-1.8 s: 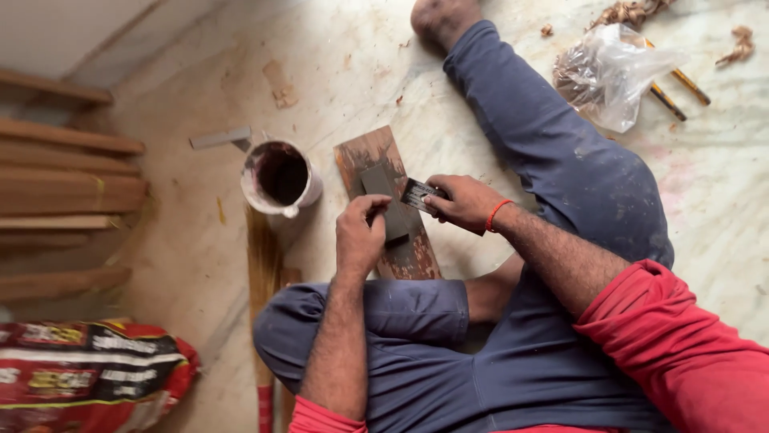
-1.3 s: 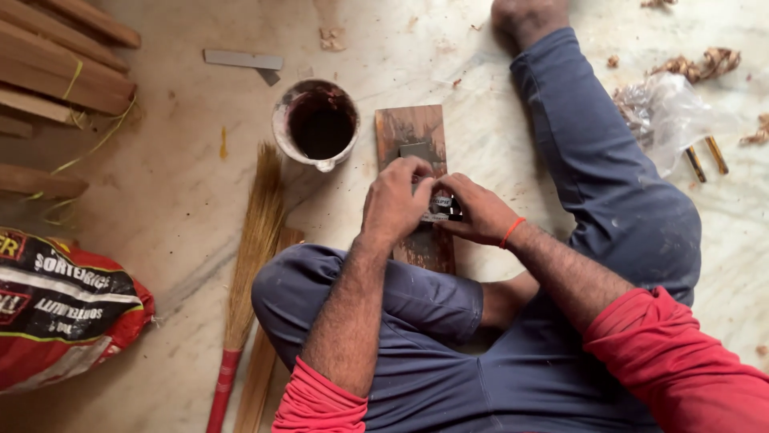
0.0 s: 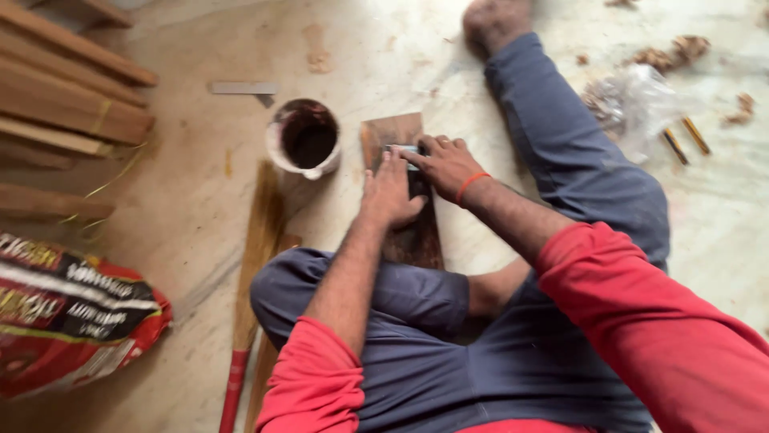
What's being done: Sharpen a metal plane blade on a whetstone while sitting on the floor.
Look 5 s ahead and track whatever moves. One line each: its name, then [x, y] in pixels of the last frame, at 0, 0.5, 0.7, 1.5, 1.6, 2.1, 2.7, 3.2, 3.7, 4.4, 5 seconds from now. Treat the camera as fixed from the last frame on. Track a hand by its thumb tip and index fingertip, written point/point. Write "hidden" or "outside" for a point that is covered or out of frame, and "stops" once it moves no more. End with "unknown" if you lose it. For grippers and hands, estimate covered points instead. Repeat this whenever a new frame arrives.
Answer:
slotted metal plane blade: [411, 154] [411, 159] [424, 197] [420, 162] [412, 163] [420, 165] [432, 171] [432, 168] [437, 154] [440, 212] [431, 189]
left hand: [421, 205]/[398, 154] [417, 211]/[393, 156] [432, 256]/[405, 195] [417, 210]/[401, 162] [413, 216]/[398, 167] [420, 212]/[403, 164] [433, 226]/[413, 170] [430, 215]/[409, 165] [437, 212]/[421, 168] [447, 270]/[426, 218] [444, 243]/[412, 188]
right hand: [426, 172]/[395, 150] [421, 183]/[394, 154] [436, 216]/[408, 192] [416, 180]/[395, 155] [415, 185]/[394, 162] [424, 186]/[403, 160] [446, 198]/[414, 166] [440, 193]/[409, 160] [445, 191]/[422, 150] [442, 235]/[425, 200] [430, 218]/[412, 184]

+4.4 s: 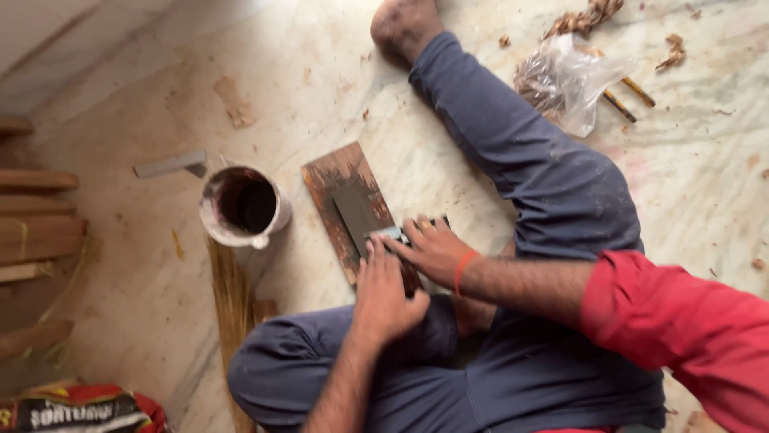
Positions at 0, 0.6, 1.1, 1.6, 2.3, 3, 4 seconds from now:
slotted metal plane blade: [399, 236] [386, 215] [381, 215] [404, 220] [374, 194] [377, 201] [365, 206]
left hand: [417, 291]/[386, 245] [411, 265]/[367, 218] [401, 272]/[365, 216] [422, 271]/[389, 225] [382, 241]/[350, 199] [394, 247]/[360, 205] [378, 244]/[350, 207]
right hand: [407, 258]/[381, 227] [391, 243]/[365, 214] [383, 234]/[365, 209] [410, 247]/[394, 228] [382, 223]/[350, 197] [398, 231]/[363, 204] [392, 224]/[354, 204]

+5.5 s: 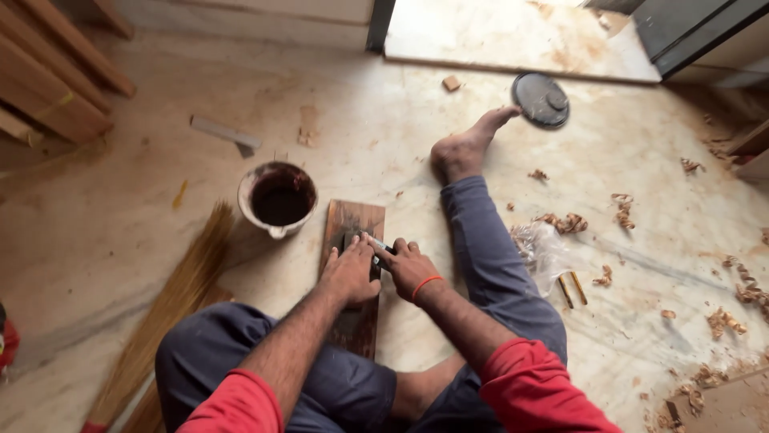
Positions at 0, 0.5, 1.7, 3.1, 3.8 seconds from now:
slotted metal plane blade: [383, 248] [384, 238] [371, 258] [390, 239] [383, 287]
left hand: [374, 283]/[366, 240] [380, 277]/[369, 230] [369, 312]/[355, 256] [385, 281]/[373, 240] [384, 329]/[376, 284]
right hand: [402, 274]/[368, 238] [402, 267]/[370, 237] [391, 282]/[361, 259] [406, 260]/[373, 229] [394, 306]/[370, 281]

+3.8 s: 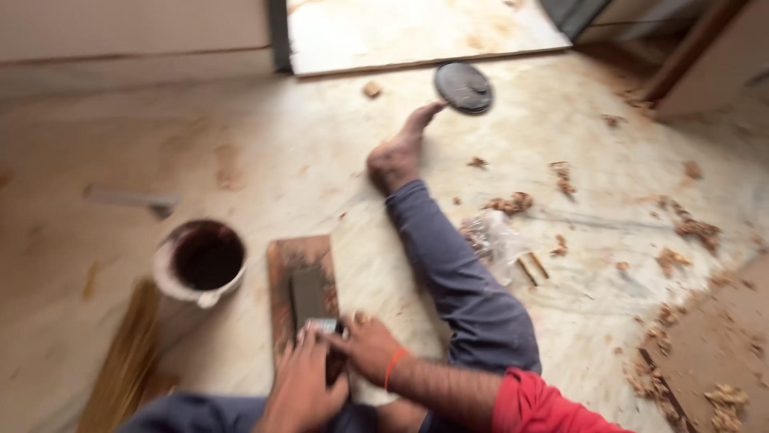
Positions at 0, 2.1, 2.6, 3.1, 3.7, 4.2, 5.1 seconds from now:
slotted metal plane blade: [329, 327] hidden [326, 286] [323, 280] [323, 284] [329, 321] [332, 322]

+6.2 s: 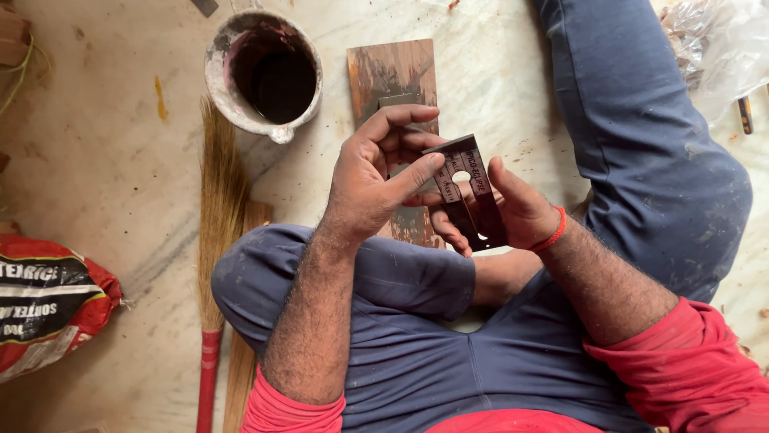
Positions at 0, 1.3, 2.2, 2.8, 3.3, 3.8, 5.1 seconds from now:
slotted metal plane blade: [467, 192] [438, 175] [437, 166] [427, 119] [432, 116] [433, 113] [433, 167]
left hand: [438, 160]/[433, 112] [458, 227]/[429, 173] [493, 228]/[435, 163] [483, 174]/[431, 129] [487, 180]/[434, 129] [485, 176]/[439, 122] [417, 179]/[390, 133]
right hand: [498, 158]/[414, 202] [444, 183]/[414, 154] [454, 152]/[427, 138] [435, 125]/[400, 113] [441, 118]/[412, 103] [437, 117]/[405, 97] [452, 178]/[404, 148]

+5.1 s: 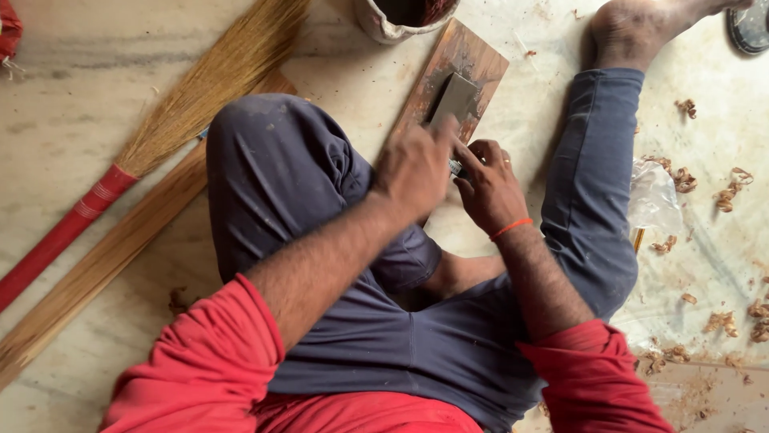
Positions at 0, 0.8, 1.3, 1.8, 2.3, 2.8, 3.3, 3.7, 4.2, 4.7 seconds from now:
slotted metal plane blade: [457, 166] [456, 145] [460, 147] [452, 146] [446, 157] [464, 147] [450, 190] [449, 185] [449, 191] [455, 174]
left hand: [438, 167]/[446, 120] [432, 203]/[439, 128] [432, 210]/[443, 139] [426, 199]/[433, 140] [410, 223]/[424, 159] [434, 51]/[431, 44] [357, 8]/outside [437, 36]/[446, 29] [413, 189]/[460, 146] [441, 124]/[454, 116]
right hand: [458, 185]/[452, 136] [464, 165]/[447, 142] [472, 168]/[447, 127] [470, 162]/[438, 125] [455, 181]/[428, 138] [456, 170]/[468, 121] [464, 176]/[442, 150] [472, 175]/[442, 149] [452, 178]/[434, 157] [459, 181]/[448, 152]

